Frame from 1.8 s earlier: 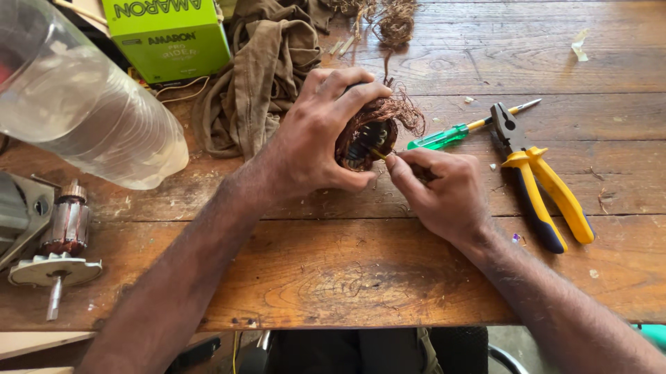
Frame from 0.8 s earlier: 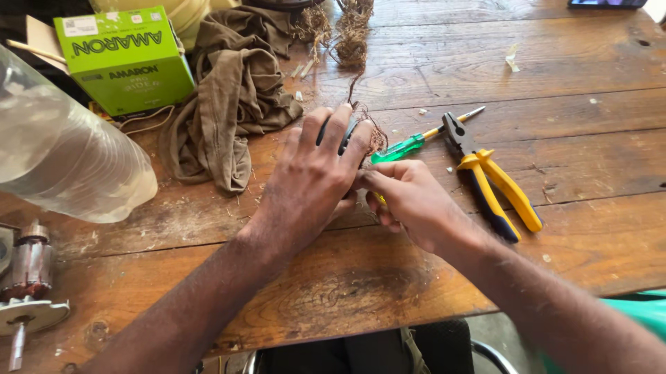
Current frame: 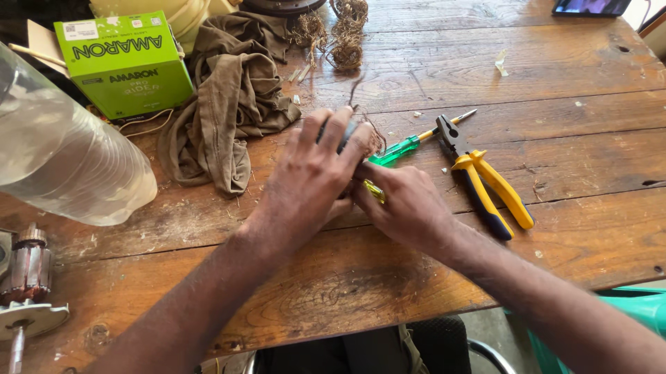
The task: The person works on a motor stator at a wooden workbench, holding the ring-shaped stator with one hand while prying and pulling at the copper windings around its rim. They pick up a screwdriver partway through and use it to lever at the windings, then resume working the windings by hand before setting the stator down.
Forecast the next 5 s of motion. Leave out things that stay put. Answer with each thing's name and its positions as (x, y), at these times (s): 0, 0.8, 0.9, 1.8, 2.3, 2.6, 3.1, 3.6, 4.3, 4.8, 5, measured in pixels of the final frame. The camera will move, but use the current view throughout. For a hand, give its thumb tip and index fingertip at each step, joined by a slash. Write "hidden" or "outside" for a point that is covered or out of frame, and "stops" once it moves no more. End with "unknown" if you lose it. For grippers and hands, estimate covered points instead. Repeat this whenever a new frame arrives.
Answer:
motor stator with copper windings: (348, 143) (351, 142) (355, 143) (331, 157) (328, 157) (329, 158) (330, 156) (338, 158) (340, 159) (347, 160) (355, 167)
small yellow-handled screwdriver: (374, 190) hidden hidden (392, 187) (388, 188) (390, 184) (390, 182) (393, 182) stops
left hand: (348, 202)/(365, 127) (346, 167)/(368, 126) (348, 166)/(373, 129) (335, 157)/(328, 147) (332, 162)/(331, 151) (329, 169)/(334, 158) (340, 179)/(339, 152) (347, 187)/(341, 155) (354, 190)/(346, 158) (366, 200)/(351, 160) (368, 212)/(352, 164)
right hand: (355, 185)/(353, 180) (353, 174)/(350, 190) (360, 177)/(362, 195) (369, 186)/(381, 187) (364, 188)/(377, 187) (368, 183)/(380, 182) (368, 182)/(381, 182) (369, 181)/(379, 179) (369, 182)/(381, 179) (375, 181)/(382, 176) (380, 184)/(389, 180)

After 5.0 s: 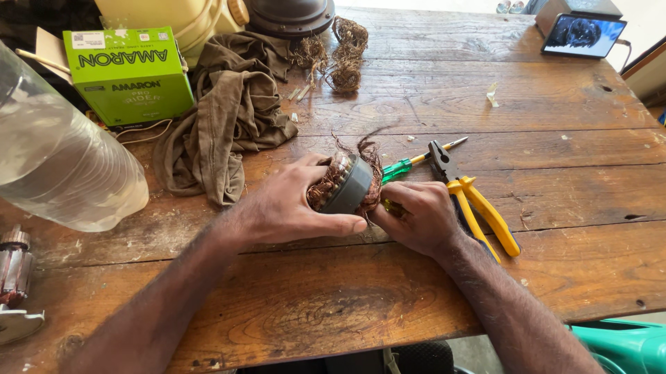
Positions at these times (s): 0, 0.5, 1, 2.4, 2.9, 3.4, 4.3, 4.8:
motor stator with copper windings: (349, 186) (351, 186) (350, 182) (331, 183) (333, 185) (328, 182) stops
small yellow-handled screwdriver: (389, 206) (392, 205) (394, 200) (387, 197) (365, 196) stops
left hand: (359, 232)/(347, 183) (365, 231)/(350, 182) (365, 225)/(352, 195) (346, 183)/(341, 181) (352, 186)/(345, 182) (346, 176)/(331, 162) (319, 187)/(323, 142) (313, 181)/(326, 131)
right hand: (373, 204)/(382, 201) (377, 204)/(385, 200) (380, 198)/(385, 187) (363, 197)/(384, 171) (338, 208)/(345, 136) (343, 195)/(348, 137) (344, 182)/(350, 134) (347, 180)/(345, 135)

